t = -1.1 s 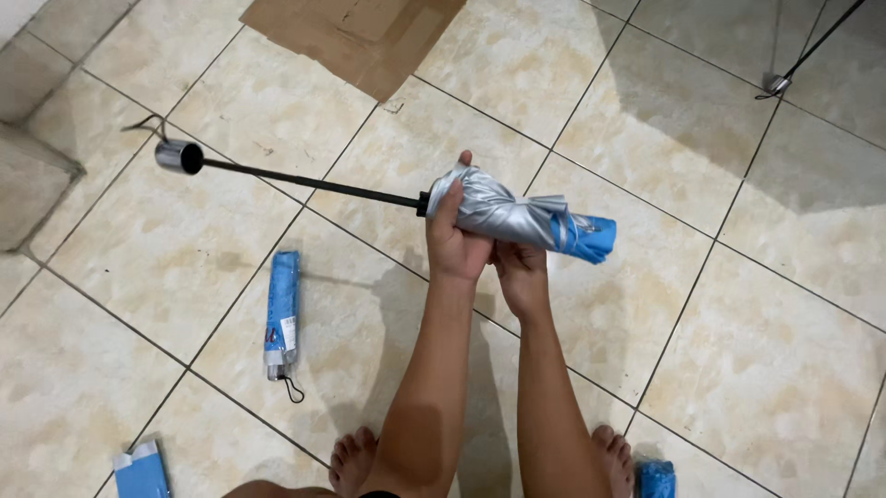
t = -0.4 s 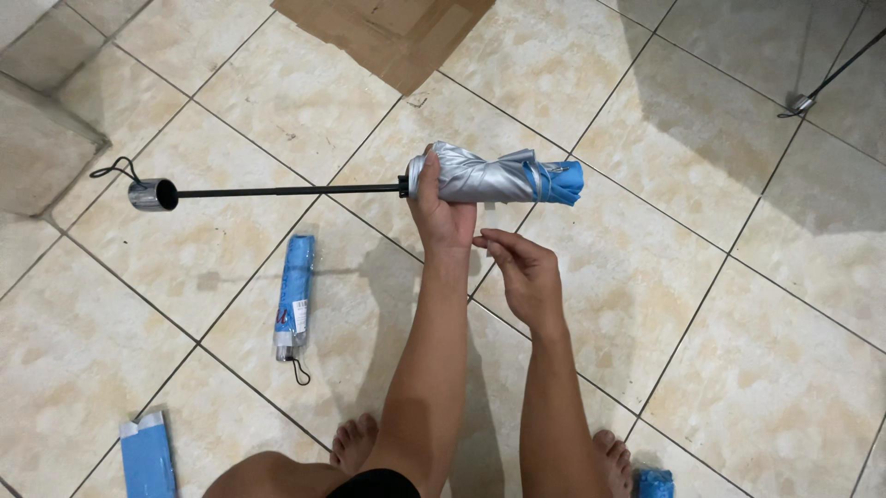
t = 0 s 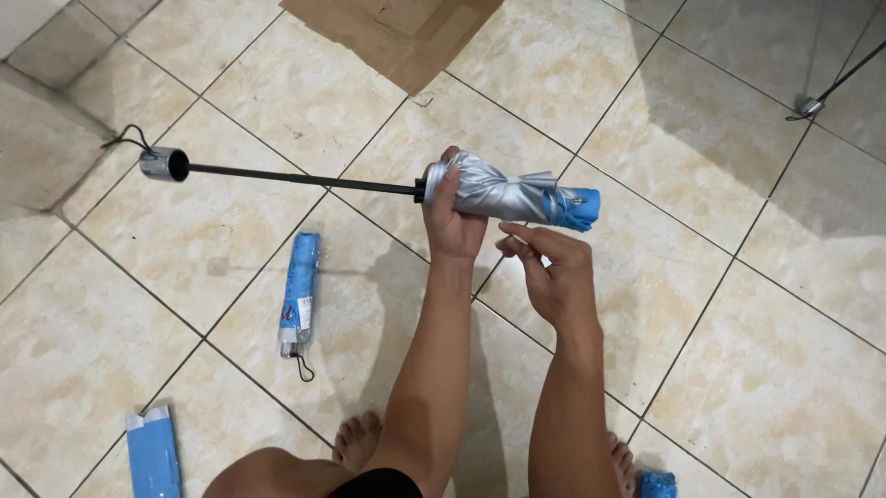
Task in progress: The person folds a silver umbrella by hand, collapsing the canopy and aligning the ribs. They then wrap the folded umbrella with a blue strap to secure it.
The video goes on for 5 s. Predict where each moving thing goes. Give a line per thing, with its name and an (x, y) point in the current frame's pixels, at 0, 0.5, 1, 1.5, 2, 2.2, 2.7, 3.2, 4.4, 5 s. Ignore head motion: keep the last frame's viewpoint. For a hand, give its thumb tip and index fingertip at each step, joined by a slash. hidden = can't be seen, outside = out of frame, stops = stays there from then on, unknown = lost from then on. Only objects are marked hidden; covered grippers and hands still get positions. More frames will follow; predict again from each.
silver and blue folding umbrella: (457, 190) (464, 200) (464, 186) (456, 186) (463, 186) (473, 185) (509, 162) (485, 176) (488, 193) (492, 203)
left hand: (462, 164)/(458, 174) (475, 189)/(465, 186) (471, 167)/(459, 162) (454, 162)/(441, 171) (462, 154)/(456, 165) (465, 151)/(463, 164) (535, 183)/(518, 182) (517, 202)/(517, 165) (514, 216)/(517, 198) (544, 238)/(519, 211)
right hand: (513, 240)/(498, 229) (557, 228)/(560, 230) (544, 237)/(566, 242) (502, 228)/(504, 184) (517, 205)/(525, 175) (528, 190)/(529, 167) (569, 176)/(576, 162) (567, 170)/(557, 159) (583, 241)/(578, 202) (560, 237)/(572, 216)

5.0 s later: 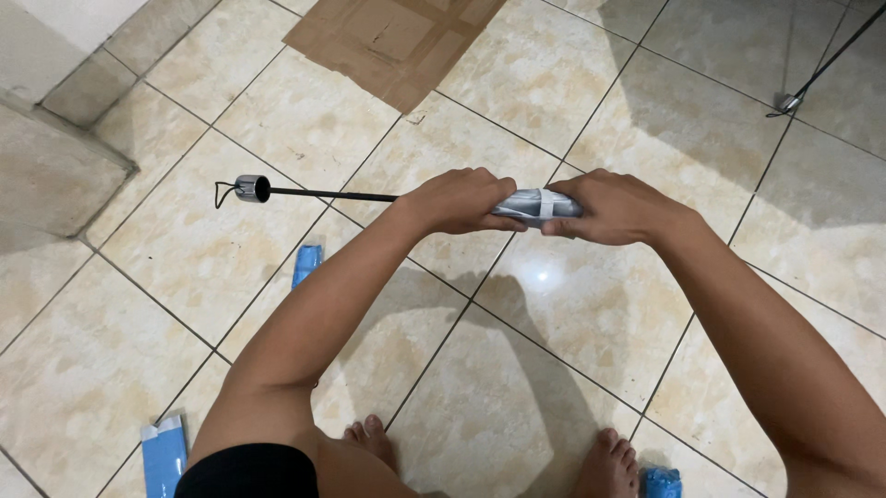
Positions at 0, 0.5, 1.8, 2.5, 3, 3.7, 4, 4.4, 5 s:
silver and blue folding umbrella: (471, 202) (468, 204) (479, 194) (464, 165) (458, 174) (450, 186) (453, 186) (446, 194) (458, 190)
left hand: (520, 231)/(497, 208) (527, 220)/(492, 211) (516, 190)/(475, 206) (497, 148)/(466, 174) (505, 164)/(477, 183) (514, 198)/(482, 178) (512, 203)/(486, 178) (512, 212)/(493, 181) (524, 196)/(488, 182)
right hand: (533, 228)/(547, 211) (546, 198)/(540, 164) (580, 190)/(537, 179) (543, 195)/(547, 196) (547, 217)/(521, 200) (536, 183)/(542, 191) (551, 174)/(553, 182) (539, 188)/(538, 174) (556, 213)/(570, 159)

